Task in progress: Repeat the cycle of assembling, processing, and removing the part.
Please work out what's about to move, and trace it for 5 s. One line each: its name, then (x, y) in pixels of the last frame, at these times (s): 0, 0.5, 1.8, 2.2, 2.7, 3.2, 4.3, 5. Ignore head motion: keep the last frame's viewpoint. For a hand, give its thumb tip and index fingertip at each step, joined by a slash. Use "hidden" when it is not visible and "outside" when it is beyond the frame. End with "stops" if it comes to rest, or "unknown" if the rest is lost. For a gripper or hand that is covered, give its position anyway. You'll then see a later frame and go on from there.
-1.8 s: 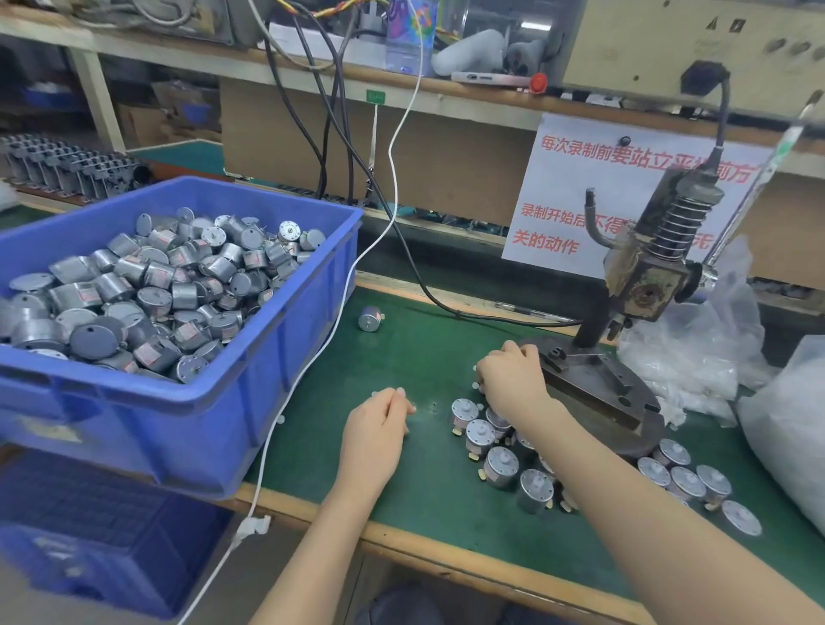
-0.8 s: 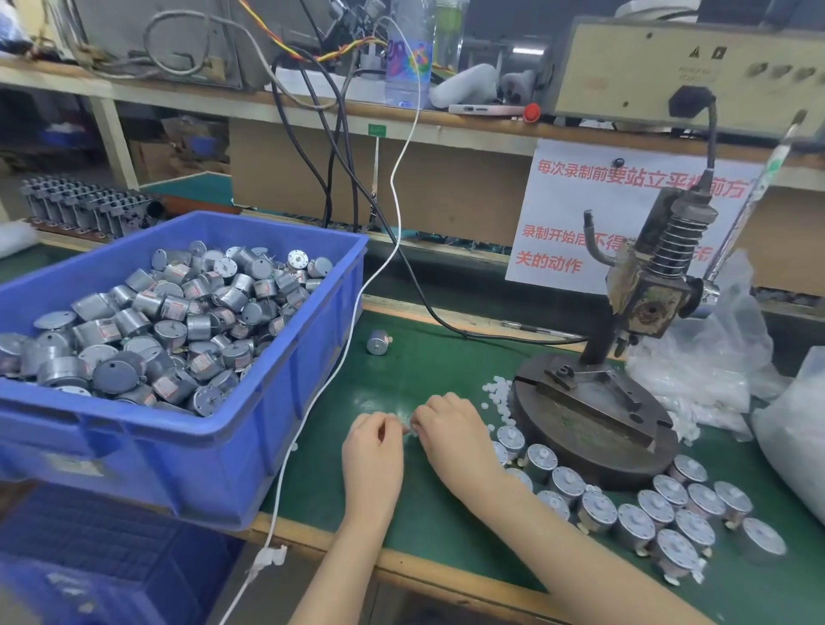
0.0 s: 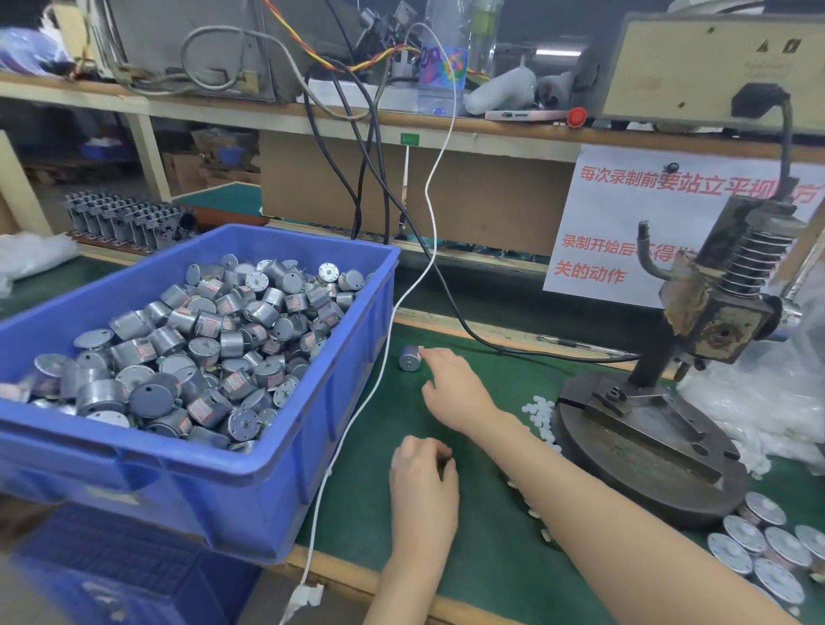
small silver cylindrical motor: (410, 358) (406, 358) (449, 453) (446, 456) (437, 445) (467, 440) (511, 436) (666, 410)
tiny white plastic gear: hidden hidden hidden hidden hidden hidden (489, 428) (665, 399)
left hand: (447, 452)/(450, 448) (452, 450)/(452, 457) (427, 440)/(436, 446) (427, 442)/(437, 447) (418, 439)/(435, 452) (450, 433)/(474, 447) (425, 423)/(458, 448) (444, 433)/(470, 469)
right hand: (433, 377)/(419, 343) (411, 360)/(406, 346) (449, 436)/(454, 403) (443, 439)/(449, 403) (433, 450)/(431, 409) (447, 436)/(449, 389) (483, 441)/(488, 415) (642, 407)/(663, 395)

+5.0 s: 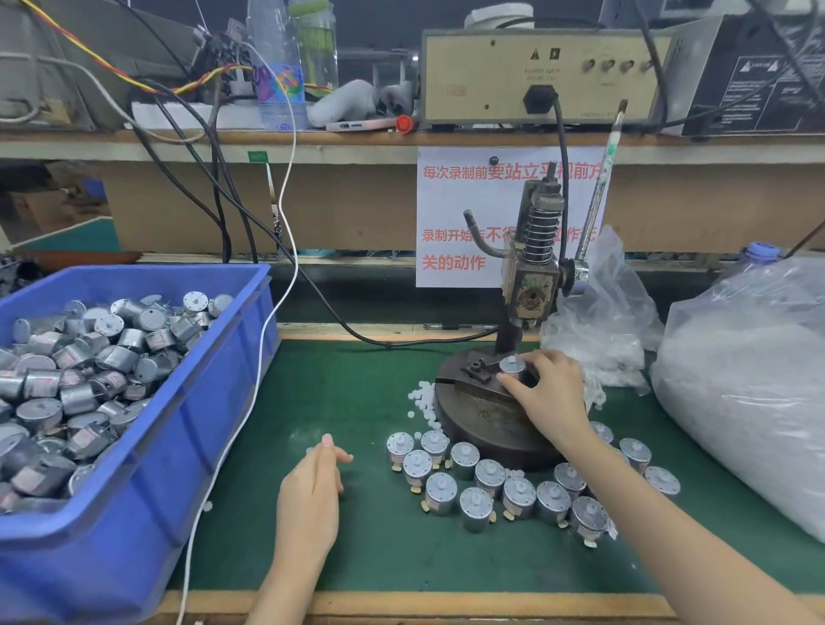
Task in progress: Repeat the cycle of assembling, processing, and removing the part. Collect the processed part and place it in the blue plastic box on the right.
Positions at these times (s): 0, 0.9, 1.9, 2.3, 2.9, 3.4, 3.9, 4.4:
small silver cylindrical motor: (513, 370) (516, 369) (516, 369) (516, 369) (509, 367) (572, 403) (649, 493) (659, 477)
metal hand press lever: (601, 183) (607, 182) (655, 232) (630, 178) (609, 191) stops
left hand: (322, 438)/(353, 465) (351, 443)/(359, 473) (363, 436)/(378, 461) (402, 439)/(395, 421) (401, 440)/(409, 428) (417, 452)/(413, 425) (439, 464)/(433, 437) (611, 489)/(607, 445)
right hand: (502, 371)/(520, 357) (595, 240)/(582, 219) (580, 254)/(598, 244) (578, 255)/(601, 228) (497, 366)/(508, 352) (551, 396)/(553, 374) (622, 496)/(632, 474) (615, 467)/(648, 421)

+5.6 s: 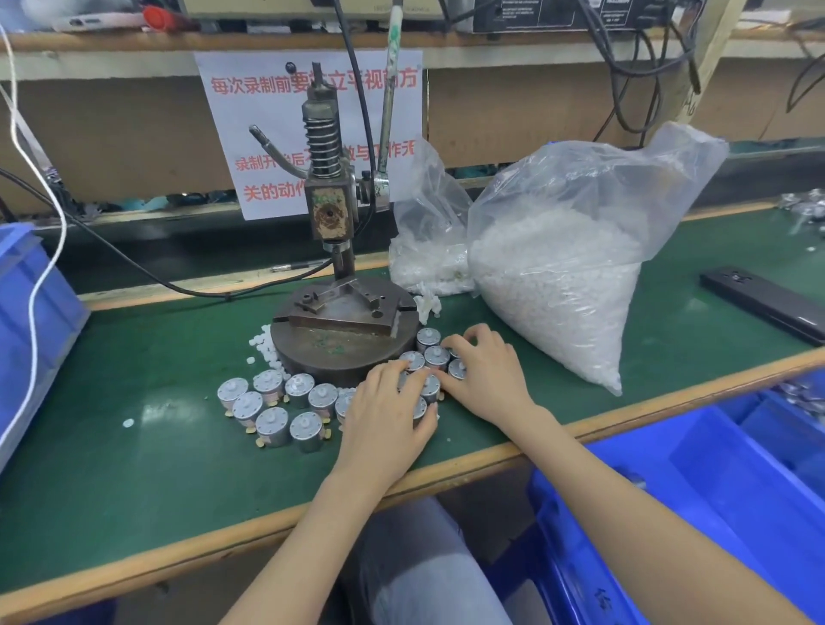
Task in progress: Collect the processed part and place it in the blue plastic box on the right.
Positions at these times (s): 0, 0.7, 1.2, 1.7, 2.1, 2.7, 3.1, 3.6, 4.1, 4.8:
handful of silver motors: (446, 360) (459, 368) (603, 402) (691, 539) (629, 512) hidden hidden hidden hidden hidden
handful of silver motors: (420, 354) (420, 354) (420, 354) (420, 354) (420, 354) (420, 354) (423, 360) (418, 376) (417, 373) (579, 393)
left hand: (429, 409)/(421, 378) (429, 410)/(419, 376) (433, 396)/(417, 376) (426, 401)/(413, 380) (429, 400)/(416, 378) (427, 413)/(410, 398) (442, 417)/(399, 383) (425, 392)/(384, 351) (426, 402)/(401, 355) (417, 407)/(400, 383)
right hand: (430, 370)/(446, 347) (432, 358)/(455, 347) (520, 356)/(538, 351) (623, 500)/(644, 506) (586, 501)/(612, 506) (596, 427)/(577, 421) (411, 350)/(411, 321) (403, 374)/(395, 344) (408, 379)/(415, 358) (551, 388)/(570, 383)

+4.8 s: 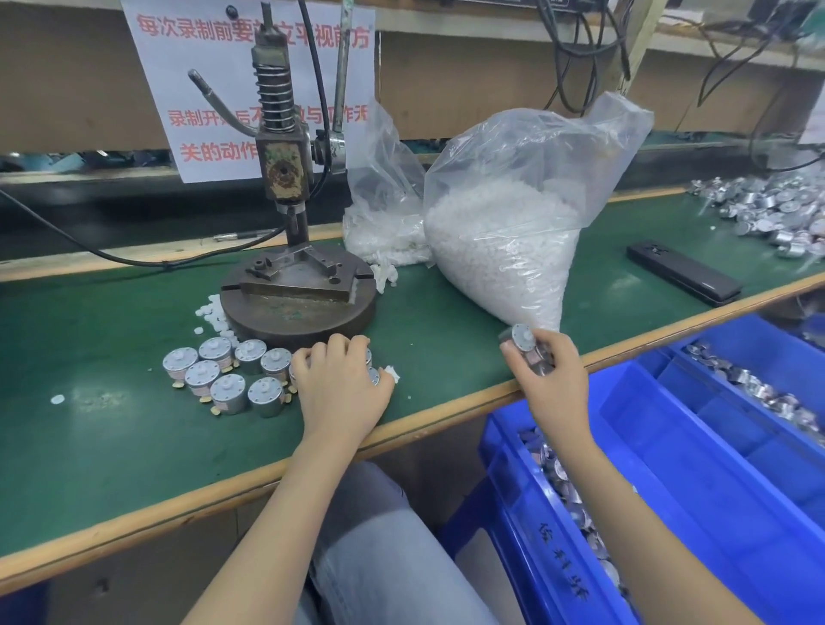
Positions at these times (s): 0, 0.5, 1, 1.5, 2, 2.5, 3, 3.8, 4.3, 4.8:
handful of silver motors: (527, 348) (556, 446) (541, 439) hidden hidden hidden hidden hidden hidden hidden
handful of silver motors: (370, 366) (370, 366) (370, 366) (370, 366) (320, 372) (316, 375) (334, 357) (524, 357) (567, 445) (557, 441)
left hand: (378, 370)/(360, 347) (376, 372)/(359, 352) (377, 370)/(360, 353) (296, 334)/(324, 329) (238, 359)/(228, 342) (236, 355)/(227, 333) (247, 357)/(235, 342) (256, 356)/(247, 335) (262, 369)/(254, 341) (263, 369)/(256, 344)
right hand: (502, 344)/(519, 337) (536, 446)/(550, 441) (526, 441)/(549, 419) (443, 386)/(429, 357) (296, 387)/(307, 338) (293, 380)/(309, 355) (310, 359)/(331, 343) (507, 349)/(516, 348) (547, 439)/(563, 438) (540, 450)/(555, 450)

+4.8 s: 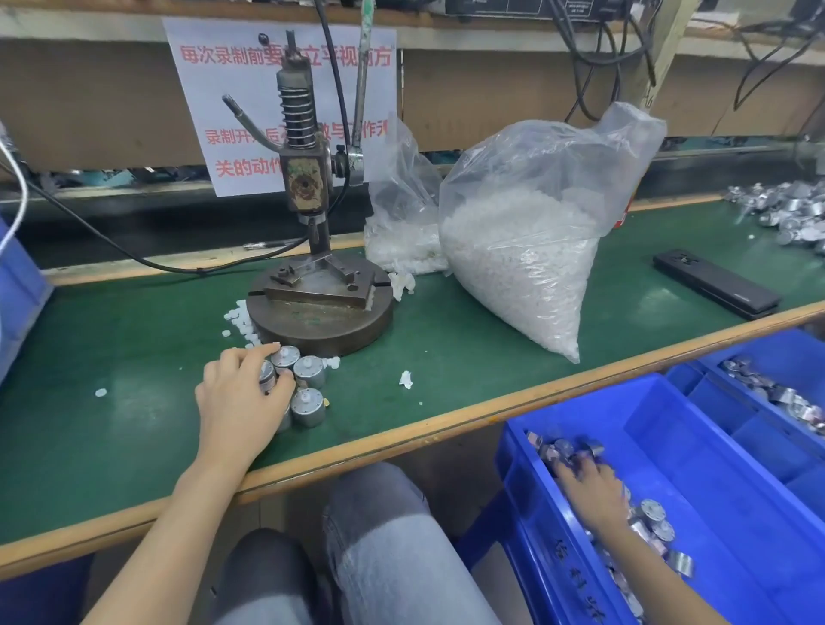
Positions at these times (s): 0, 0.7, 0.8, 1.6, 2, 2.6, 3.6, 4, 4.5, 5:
handful of silver motors: (302, 379) (292, 397) (284, 394) (284, 388) (286, 386) (438, 334) (559, 454) hidden hidden hidden
handful of silver motors: (266, 375) (266, 375) (266, 375) (266, 375) (266, 375) (266, 375) (266, 375) (266, 375) (215, 404) (213, 404)
left hand: (282, 371)/(277, 347) (283, 364)/(300, 348) (275, 360)/(295, 349) (246, 364)/(247, 387) (246, 363)/(248, 382) (296, 378)/(286, 343) (308, 378)/(295, 346) (309, 371)/(299, 356) (196, 342)/(241, 347) (187, 346)/(228, 347)
right hand: (556, 463)/(573, 464) (271, 445)/(286, 347) (265, 434)/(282, 343) (273, 427)/(284, 382) (273, 416)/(287, 368) (417, 335)/(424, 309) (540, 460)/(554, 453) (568, 421)/(561, 437) (257, 413)/(266, 353) (245, 392)/(252, 373)

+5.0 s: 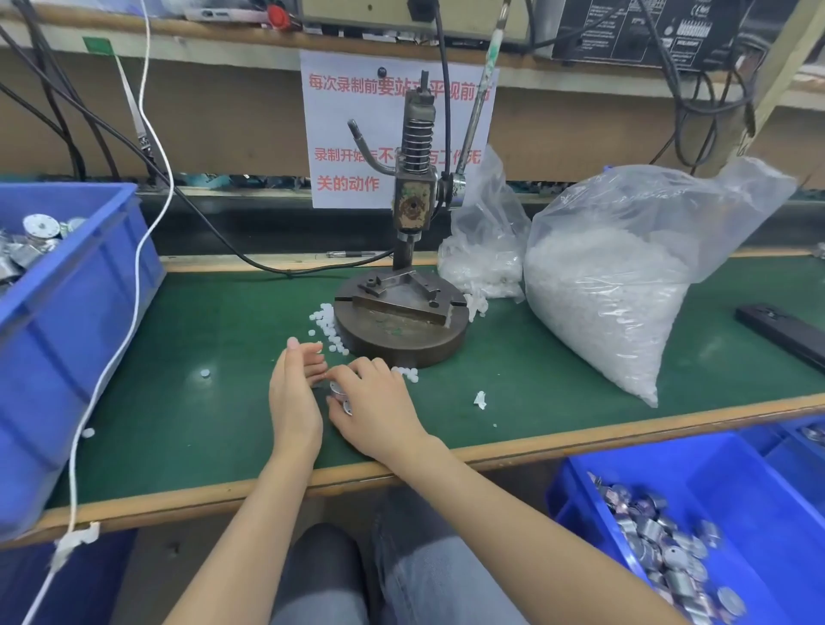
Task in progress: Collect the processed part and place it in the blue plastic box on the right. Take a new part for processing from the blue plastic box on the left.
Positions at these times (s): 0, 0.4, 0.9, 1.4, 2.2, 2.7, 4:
handful of silver motors: (342, 398) (448, 368) (702, 495) (637, 508) hidden hidden hidden
left hand: (289, 341)/(322, 347) (341, 357)/(350, 360) (381, 391)/(377, 375) (382, 388)/(380, 374) (264, 287)/(282, 279) outside outside
right hand: (330, 390)/(336, 373) (430, 360)/(430, 347) (684, 479)/(685, 474) (624, 504)/(645, 508) (318, 334)/(314, 336) (342, 346)/(335, 349) (332, 355)/(322, 347)

